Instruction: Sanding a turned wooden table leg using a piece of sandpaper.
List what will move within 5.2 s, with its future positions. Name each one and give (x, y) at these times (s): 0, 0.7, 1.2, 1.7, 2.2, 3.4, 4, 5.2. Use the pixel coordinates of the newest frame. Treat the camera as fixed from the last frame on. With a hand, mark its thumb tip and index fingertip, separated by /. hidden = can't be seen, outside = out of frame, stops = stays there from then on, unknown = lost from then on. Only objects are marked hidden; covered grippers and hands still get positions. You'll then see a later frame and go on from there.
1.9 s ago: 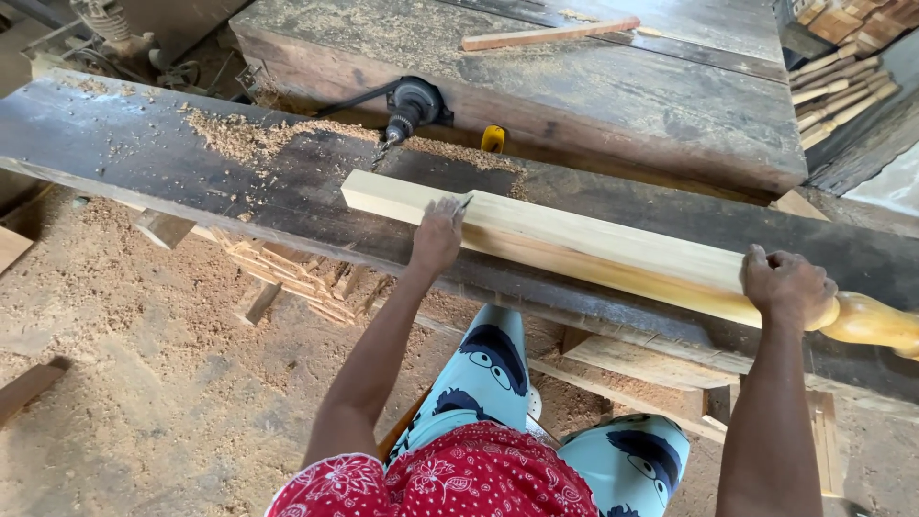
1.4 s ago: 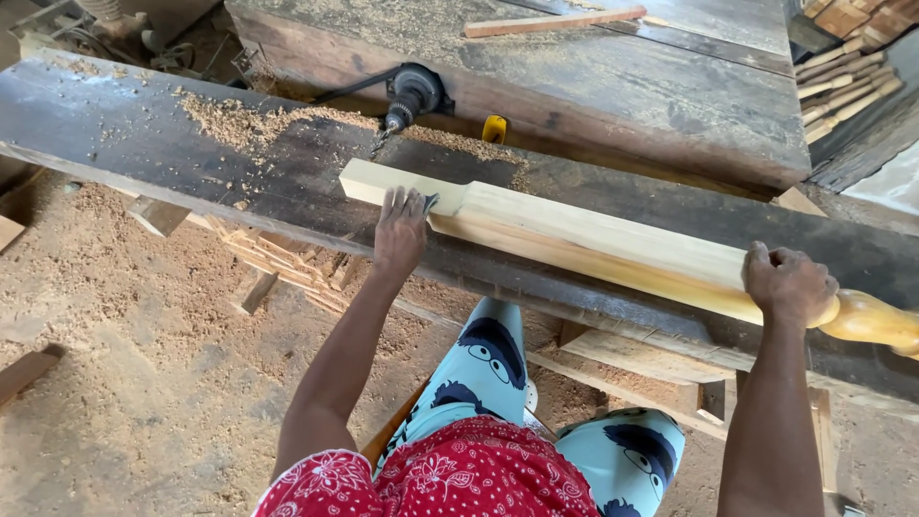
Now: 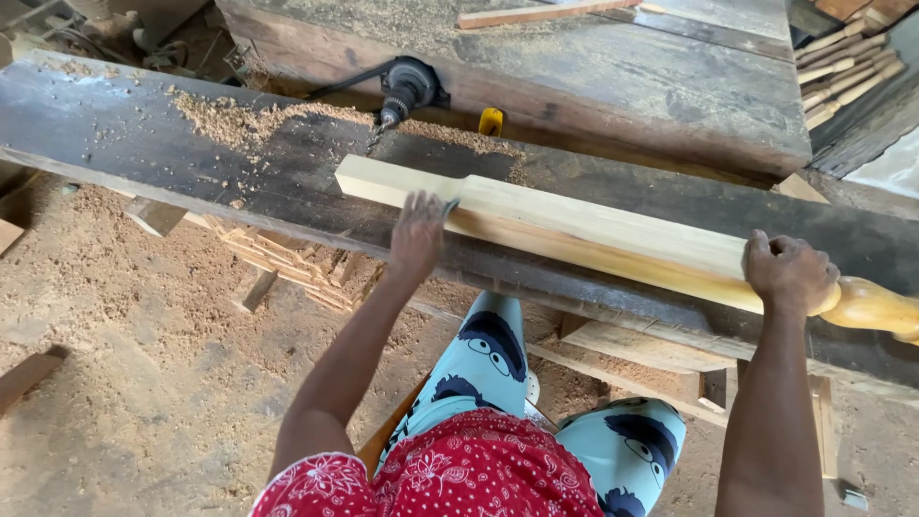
small piece of sandpaper: (449, 208) (458, 208) (459, 203) (451, 200) (449, 204) (453, 207) (473, 167) (458, 205)
left hand: (433, 219)/(437, 196) (443, 218)/(441, 205) (455, 210)/(452, 198) (437, 217)/(444, 197) (434, 214)/(434, 193) (453, 217)/(444, 203) (472, 176)/(464, 189) (456, 212)/(449, 201)

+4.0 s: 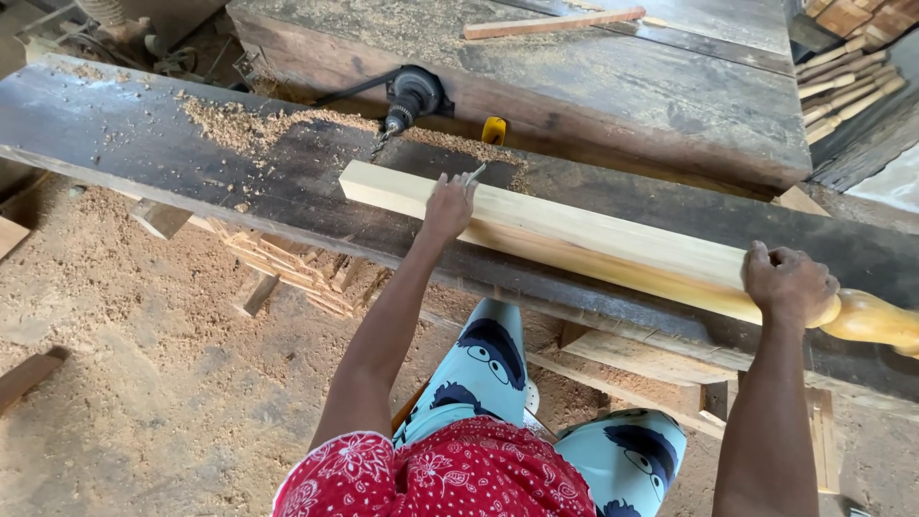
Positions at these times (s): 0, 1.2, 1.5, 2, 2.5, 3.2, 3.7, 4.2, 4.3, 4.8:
small piece of sandpaper: (474, 174) (459, 211) (473, 177) (457, 216) (471, 187) (478, 177) (477, 179) (475, 193) (482, 179) (465, 207)
left hand: (473, 183)/(465, 196) (457, 218)/(450, 207) (473, 183)/(467, 191) (457, 221)/(450, 210) (469, 197)/(463, 189) (482, 187)/(471, 178) (479, 190)/(469, 177) (475, 203)/(465, 186) (484, 188)/(472, 173) (466, 213)/(459, 202)

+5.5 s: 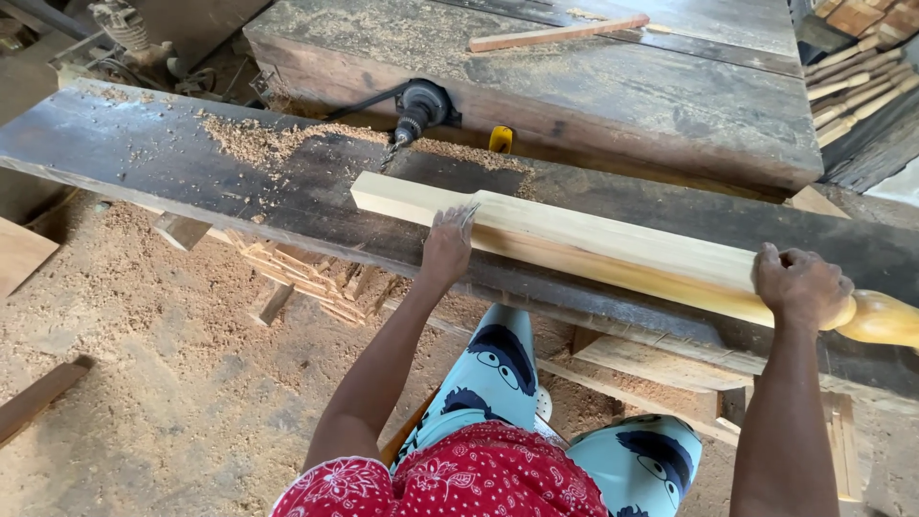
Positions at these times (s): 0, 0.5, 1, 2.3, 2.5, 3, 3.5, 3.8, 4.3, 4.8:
small piece of sandpaper: (470, 213) (473, 205) (477, 195) (479, 194) (486, 182) (482, 196) (470, 219) (477, 200) (417, 208) (463, 215)
left hand: (469, 219)/(465, 209) (474, 214)/(471, 204) (476, 198)/(470, 206) (479, 196)/(472, 197) (486, 190)/(477, 191) (482, 202)/(472, 195) (469, 225)/(462, 212) (475, 206)/(467, 194) (410, 214)/(416, 194) (449, 222)/(451, 204)

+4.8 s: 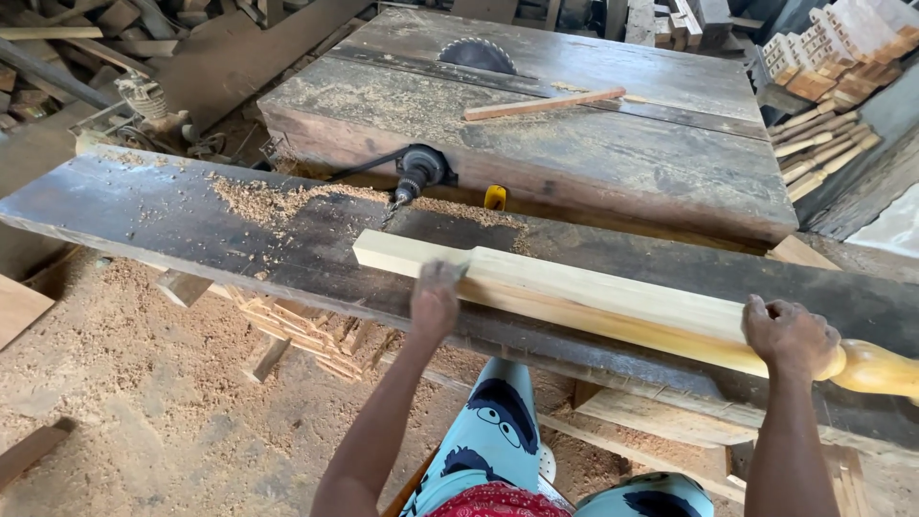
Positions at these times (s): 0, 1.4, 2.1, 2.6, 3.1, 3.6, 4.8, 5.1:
small piece of sandpaper: (458, 270) (413, 254) (386, 238) (408, 235) (472, 239) (385, 229) (419, 260) (374, 246)
left hand: (445, 277)/(446, 260) (410, 260)/(409, 246) (393, 246)/(389, 234) (414, 239)/(413, 242) (464, 242)/(461, 244) (388, 231)/(388, 241) (412, 264)/(424, 251) (372, 255)/(375, 232)

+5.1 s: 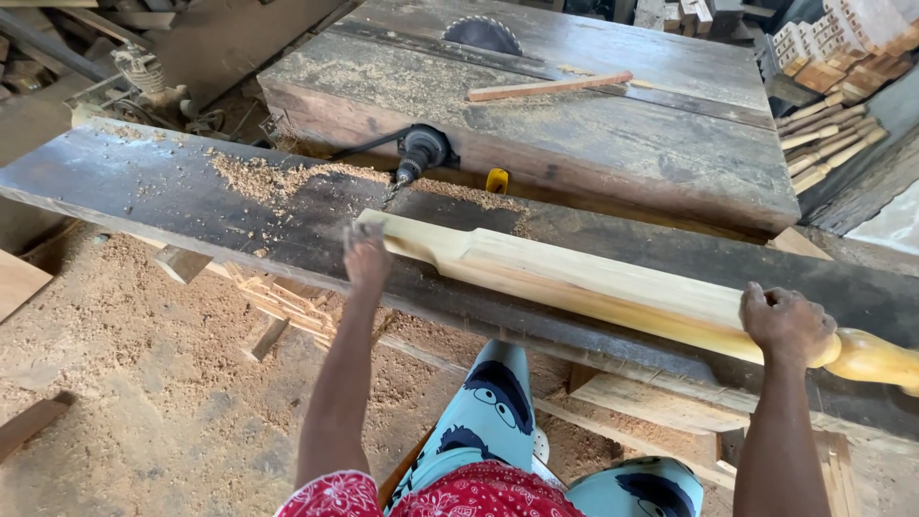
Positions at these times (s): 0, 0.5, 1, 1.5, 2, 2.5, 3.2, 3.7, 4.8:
small piece of sandpaper: (373, 230) (397, 233) (450, 247) (442, 253) (456, 254) (379, 229) (403, 242) (459, 258) (412, 217)
left hand: (371, 240)/(375, 216) (394, 249)/(399, 235) (436, 256)/(438, 241) (450, 255)/(442, 237) (456, 258)/(453, 244) (386, 234)/(389, 224) (406, 249)/(411, 233) (441, 259)/(444, 241) (405, 237)/(413, 214)

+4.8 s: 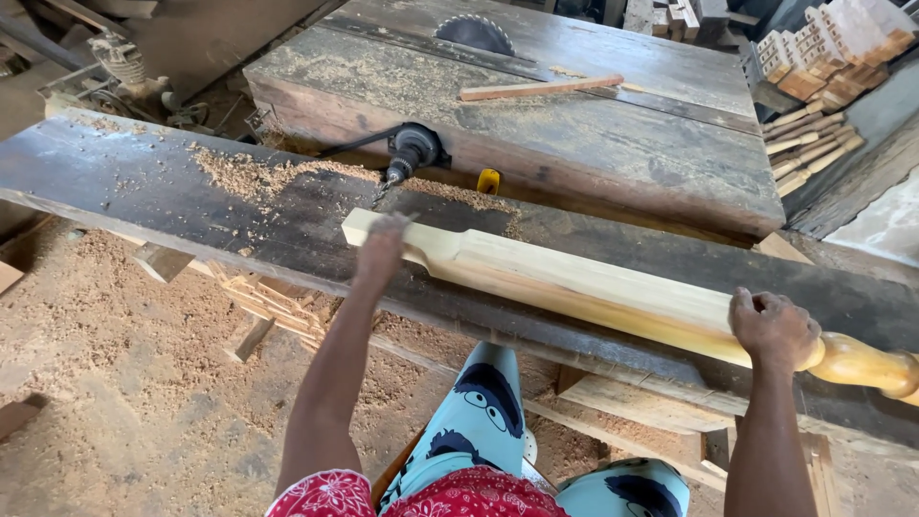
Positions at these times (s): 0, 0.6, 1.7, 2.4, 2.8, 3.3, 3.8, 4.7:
small piece of sandpaper: (401, 221) (464, 231) (464, 233) (462, 244) (379, 225) (459, 250) (457, 253) (466, 256)
turned wooden table leg: (640, 303) (642, 305) (639, 305) (632, 307) (626, 307) (612, 302) (602, 300) (599, 298)
left hand: (393, 241)/(401, 218) (461, 237)/(457, 231) (461, 236)/(454, 238) (456, 249)/(460, 231) (374, 237)/(373, 229) (461, 256)/(458, 241) (462, 256)/(458, 241) (470, 260)/(462, 247)

